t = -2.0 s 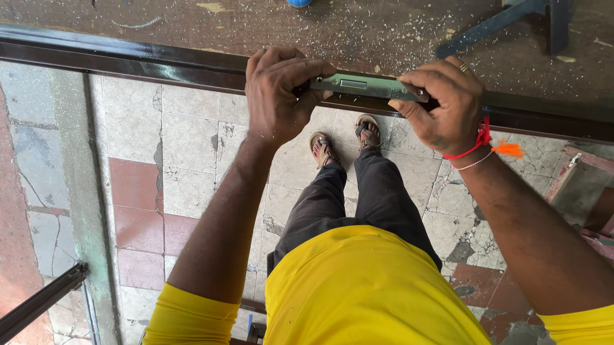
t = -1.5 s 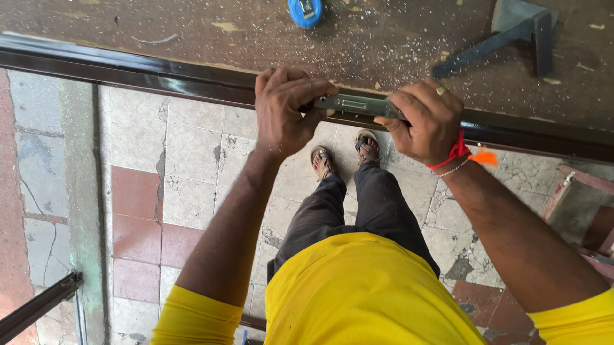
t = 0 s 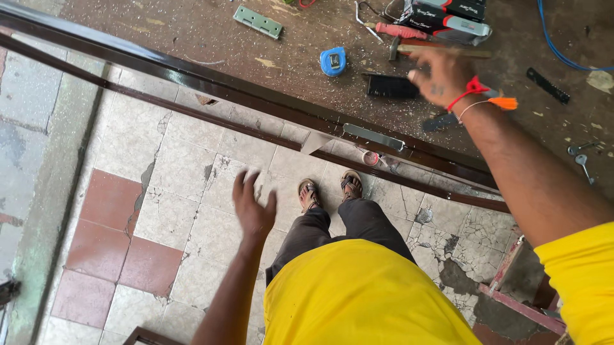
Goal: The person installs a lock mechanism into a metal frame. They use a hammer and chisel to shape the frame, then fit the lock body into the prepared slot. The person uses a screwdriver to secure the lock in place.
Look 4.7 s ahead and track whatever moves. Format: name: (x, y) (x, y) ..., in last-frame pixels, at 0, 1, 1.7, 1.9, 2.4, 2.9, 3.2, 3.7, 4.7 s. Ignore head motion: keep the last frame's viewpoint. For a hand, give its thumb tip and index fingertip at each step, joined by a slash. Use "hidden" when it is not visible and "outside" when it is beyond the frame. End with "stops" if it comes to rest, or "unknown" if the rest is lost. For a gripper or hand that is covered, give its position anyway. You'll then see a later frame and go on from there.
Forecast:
metal file with yellow and black handle: hidden (317, 157) (317, 157) (317, 157) (287, 202) (215, 267) outside outside (303, 209)
left hand: (273, 193)/(257, 174) (275, 175)/(277, 171) (210, 185)/(212, 181) (194, 200)/(194, 196) (156, 229)/(157, 220) (171, 295)/(166, 280) outside/(248, 337) (255, 300)/(264, 295) (302, 208)/(250, 203)
right hand: (414, 81)/(417, 62) (338, 235)/(342, 240) (280, 214)/(279, 215) (278, 212)/(277, 212) (285, 215)/(283, 226) (243, 271)/(243, 278) outside outside/(277, 314) (288, 228)/(277, 202)

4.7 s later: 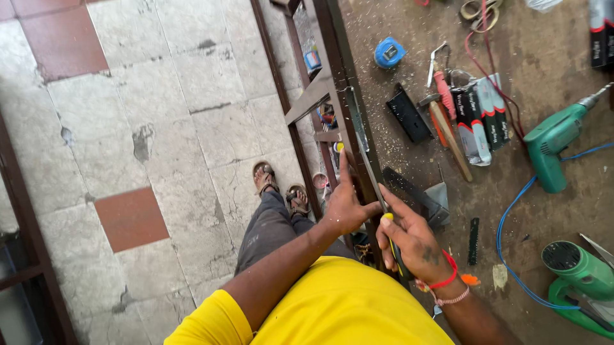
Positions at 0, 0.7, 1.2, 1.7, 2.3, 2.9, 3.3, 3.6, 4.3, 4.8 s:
metal file with yellow and black handle: (386, 213) (383, 199) (380, 185) (394, 209) (391, 177) (404, 178) (413, 180) (410, 184) (397, 162) (427, 218)
left hand: (379, 210)/(336, 158) (385, 218)/(342, 165) (385, 219)/(344, 167) (385, 221)/(347, 168) (391, 225)/(347, 170) (333, 123)/(317, 108) (348, 51)/(305, 43) (347, 53)/(304, 48) (348, 58)/(306, 52) (345, 46)/(305, 39)
right hand: (386, 221)/(381, 188) (380, 216)/(376, 181) (380, 206)/(379, 170) (381, 202)/(376, 165) (383, 182)/(374, 148) (398, 180)/(388, 151) (396, 165)/(385, 149) (390, 143)/(383, 137) (396, 142)/(385, 133) (410, 190)/(403, 174)

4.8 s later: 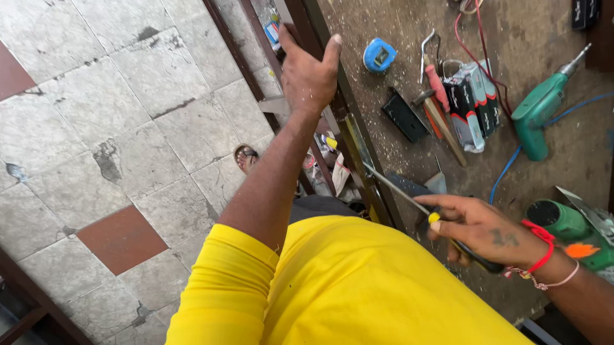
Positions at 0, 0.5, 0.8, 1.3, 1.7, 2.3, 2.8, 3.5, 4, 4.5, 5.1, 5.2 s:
metal file with yellow and black handle: (429, 214) (439, 196) (424, 190) (423, 194) (410, 185) (410, 195) (407, 194) (421, 214) (388, 199) (404, 208) stops
left hand: (335, 39)/(279, 26) (334, 37)/(276, 21) (334, 36)/(276, 22) (335, 38)/(275, 24) (336, 38)/(275, 25) (335, 35)/(276, 20) (335, 36)/(276, 23) (336, 35)/(277, 22) (337, 27)/(284, 15) (337, 21)/(293, 9) (342, 20)/(298, 5) (342, 19)/(299, 4)
right hand: (431, 222)/(415, 193) (465, 222)/(432, 187) (460, 217)/(434, 189) (463, 220)/(431, 192) (462, 219)/(425, 185) (446, 222)/(416, 194) (456, 226)/(416, 187) (426, 242)/(410, 200) (394, 229)/(390, 189) (402, 219)/(397, 182) stops

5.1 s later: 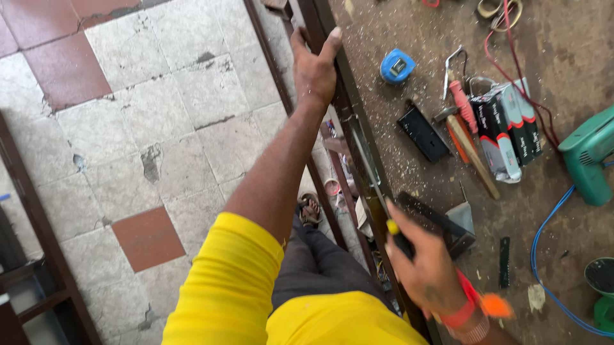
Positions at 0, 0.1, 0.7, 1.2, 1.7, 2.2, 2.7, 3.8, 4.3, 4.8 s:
dark brown metal frame with lock slot: (365, 153) (365, 153) (365, 153) (365, 153) (365, 153) (365, 153) (365, 153) (351, 143) stops
metal file with yellow and black handle: (390, 220) (388, 222) (390, 228) (368, 178) (394, 232) (380, 207) (373, 194) (369, 170) (386, 193) (376, 186)
left hand: (337, 34)/(306, 28) (337, 33)/(307, 26) (338, 32)/(303, 28) (334, 30)/(301, 26) (336, 30)/(302, 24) (338, 26)/(304, 20) (335, 27)/(302, 20) (332, 31)/(295, 29) (329, 29)/(313, 27) (325, 29)/(309, 31)
right hand: (384, 235)/(383, 195) (382, 230)/(382, 192) (381, 221)/(383, 182) (374, 216)/(375, 178) (382, 226)/(381, 188) (382, 234)/(381, 195) (375, 224)/(375, 184) (379, 205)/(371, 166) (382, 210)/(369, 169) (383, 209)/(375, 169)

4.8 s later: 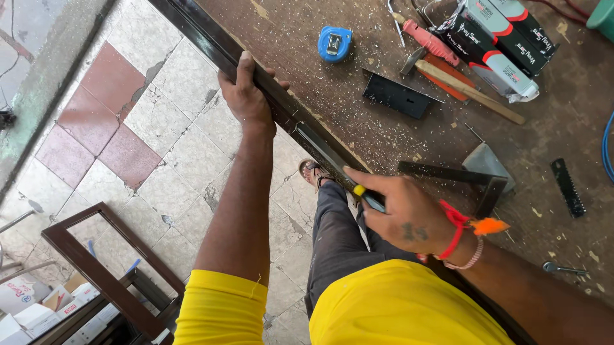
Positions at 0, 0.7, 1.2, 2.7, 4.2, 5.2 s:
dark brown metal frame with lock slot: (321, 149) (323, 147) (311, 145) (285, 164) stops
metal file with yellow and black handle: (355, 187) (352, 182) (347, 171) (388, 185) (363, 164) (378, 170)
left hand: (248, 54)/(244, 58) (249, 54)/(242, 57) (251, 55)/(243, 55) (265, 54)/(254, 57) (271, 52)/(251, 60) (266, 50)/(245, 59)
right hand: (367, 209)/(350, 167) (359, 203)/(346, 163) (358, 199)/(343, 161) (387, 207)/(374, 167) (378, 198)/(367, 162) (376, 194)/(368, 159)

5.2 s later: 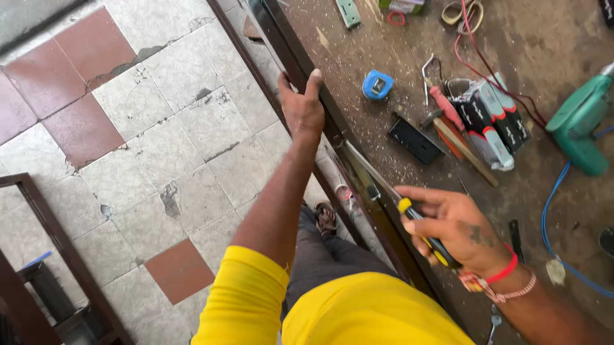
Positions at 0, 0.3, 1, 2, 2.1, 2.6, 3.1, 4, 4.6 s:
dark brown metal frame with lock slot: (358, 170) (358, 170) (358, 170) (358, 170) (358, 170) (358, 170) (358, 170) (367, 170) (386, 174)
metal file with yellow and black handle: (401, 201) (405, 206) (390, 188) (391, 197) (414, 215) (399, 199) (387, 184) (455, 130) (397, 218)
left hand: (316, 73)/(285, 73) (314, 75)/(288, 73) (316, 74)/(291, 73) (320, 80)/(293, 78) (320, 79)/(291, 77) (316, 80)/(286, 80) (318, 84)/(293, 82) (315, 78)/(289, 75) (318, 75)/(303, 73)
right hand: (400, 221)/(389, 190) (400, 221)/(388, 190) (399, 214)/(386, 184) (402, 219)/(391, 191) (405, 217)/(394, 191) (405, 221)/(391, 192) (407, 208)/(392, 183) (441, 183)/(432, 156) (406, 236)/(394, 208)

